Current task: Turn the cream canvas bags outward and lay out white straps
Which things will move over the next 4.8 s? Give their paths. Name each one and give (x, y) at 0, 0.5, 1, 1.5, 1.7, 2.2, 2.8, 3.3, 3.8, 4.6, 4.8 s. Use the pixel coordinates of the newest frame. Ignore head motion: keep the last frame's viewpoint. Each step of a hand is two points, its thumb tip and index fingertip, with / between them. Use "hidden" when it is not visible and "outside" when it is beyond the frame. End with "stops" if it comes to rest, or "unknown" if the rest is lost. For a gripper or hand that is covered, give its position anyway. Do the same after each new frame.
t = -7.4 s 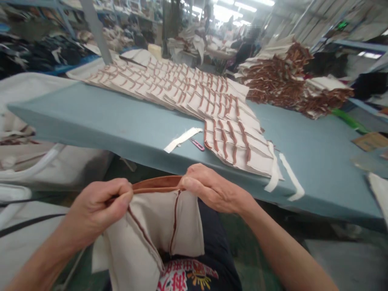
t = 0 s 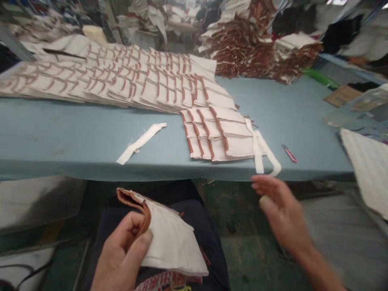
cream canvas bag with brown lining: (167, 234) (142, 234) (148, 234) (129, 241) (119, 245) (124, 267) (119, 251) (101, 248) (106, 270) (129, 222) (130, 212)
left hand: (147, 224)/(145, 236) (109, 241)/(117, 239) (121, 244)/(127, 235) (112, 258)/(120, 266) (104, 257)/(108, 270) (101, 269)/(110, 285) (118, 260)/(122, 278) (104, 257)/(105, 284) (85, 234)/(110, 271) (116, 199)/(120, 215) (115, 194)/(119, 207)
right hand: (258, 191)/(256, 179) (161, 252)/(162, 251) (158, 249)/(158, 252) (129, 255)/(141, 248) (109, 272)/(127, 250) outside/(120, 257) (116, 271)/(125, 258) (100, 274)/(118, 273) (104, 267)/(125, 269) (127, 182)/(132, 178) (130, 165)/(128, 155)

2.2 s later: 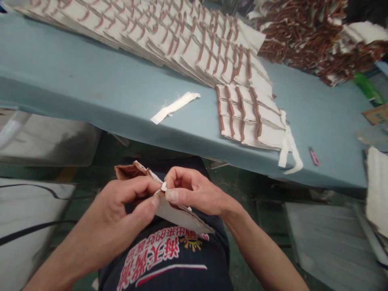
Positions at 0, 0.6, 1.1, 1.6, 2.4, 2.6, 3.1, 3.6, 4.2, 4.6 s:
cream canvas bag with brown lining: (167, 204) (157, 194) (143, 186) (145, 203) (158, 173) (158, 165) (154, 153) (156, 141) (158, 143) (154, 148)
frayed white fabric strap: (175, 108) (175, 108) (175, 108) (175, 108) (175, 108) (175, 108) (175, 108) (175, 108) (175, 106) (165, 113)
left hand: (160, 196)/(162, 211) (169, 195)/(166, 211) (154, 191)/(152, 212) (138, 168)/(149, 205) (150, 151)/(150, 167) (147, 147)/(148, 160) (146, 131)/(144, 133) (158, 114)/(153, 114) (156, 118)/(155, 126) (145, 120)/(146, 127)
right hand: (152, 210)/(170, 194) (163, 204)/(169, 197) (150, 203)/(159, 207) (151, 199)/(166, 206) (160, 139)/(165, 136) (159, 125)/(160, 114) (160, 115)/(161, 122) (163, 112)/(162, 120) (170, 101)/(170, 109) (191, 93)/(188, 101)

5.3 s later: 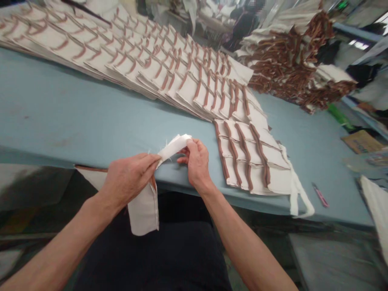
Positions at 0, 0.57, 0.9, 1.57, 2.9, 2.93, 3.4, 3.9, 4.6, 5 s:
cream canvas bag with brown lining: (139, 206) (132, 207) (139, 202) (145, 199) (114, 275) (115, 277) outside outside outside outside
white fabric strap: (172, 148) (196, 119) (215, 103) (263, 65) (177, 167) (178, 167) (216, 205) outside outside outside
frayed white fabric strap: (166, 154) (170, 149) (170, 146) (170, 146) (155, 160) stops
left hand: (155, 163)/(159, 161) (152, 168)/(162, 159) (155, 166)/(162, 159) (155, 164)/(161, 155) (115, 221)/(124, 214) (117, 225)/(126, 218) outside/(227, 225) outside outside outside
right hand: (186, 137)/(185, 142) (220, 92)/(211, 98) unknown

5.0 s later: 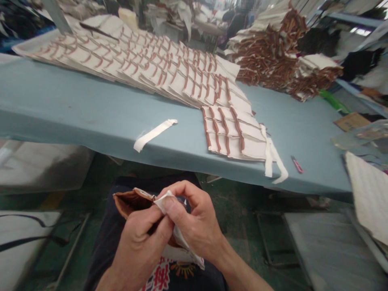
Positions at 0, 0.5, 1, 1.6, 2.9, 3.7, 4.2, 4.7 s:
cream canvas bag with brown lining: (173, 241) (155, 235) (155, 230) (150, 225) (141, 222) (140, 231) (143, 222) (138, 221)
white fabric strap: (166, 202) (165, 219) (164, 215) (172, 229) (159, 217) (167, 241) (168, 234) (160, 221)
left hand: (172, 209)/(175, 233) (155, 213)/(155, 210) (155, 220)/(161, 219) (136, 213)/(141, 236) (145, 213)/(154, 218) (153, 246)/(166, 251) (154, 238)/(158, 251) (157, 232)/(162, 241)
right hand: (159, 200)/(162, 205) (159, 204)/(160, 207) (163, 214)/(162, 219) (171, 228)/(171, 238) (152, 217)/(162, 223) (166, 247)/(164, 241) (164, 232)/(169, 237) (164, 231)/(160, 236)

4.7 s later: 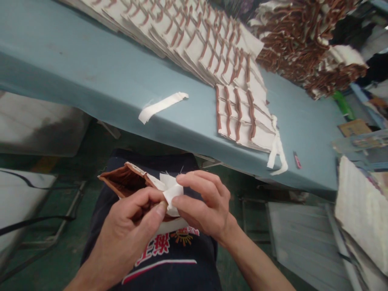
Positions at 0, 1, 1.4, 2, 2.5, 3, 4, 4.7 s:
cream canvas bag with brown lining: (147, 190) (151, 191) (152, 190) (161, 201) (152, 180) (162, 207) (154, 203) (151, 189)
white fabric strap: (172, 192) (173, 195) (171, 193) (184, 185) (182, 194) (180, 188) (175, 193) (174, 193)
left hand: (168, 202)/(171, 211) (173, 202)/(167, 212) (165, 193)/(164, 202) (171, 189)/(167, 182) (172, 193)/(177, 199) (175, 196)/(165, 198) (160, 193)/(163, 192) (157, 192)/(156, 206)
right hand: (177, 201)/(173, 206) (177, 199)/(173, 204) (176, 197)/(173, 201) (181, 178)/(178, 188) (171, 192)/(185, 199) (169, 197)/(174, 190) (165, 185)/(172, 193) (166, 188)/(170, 197)

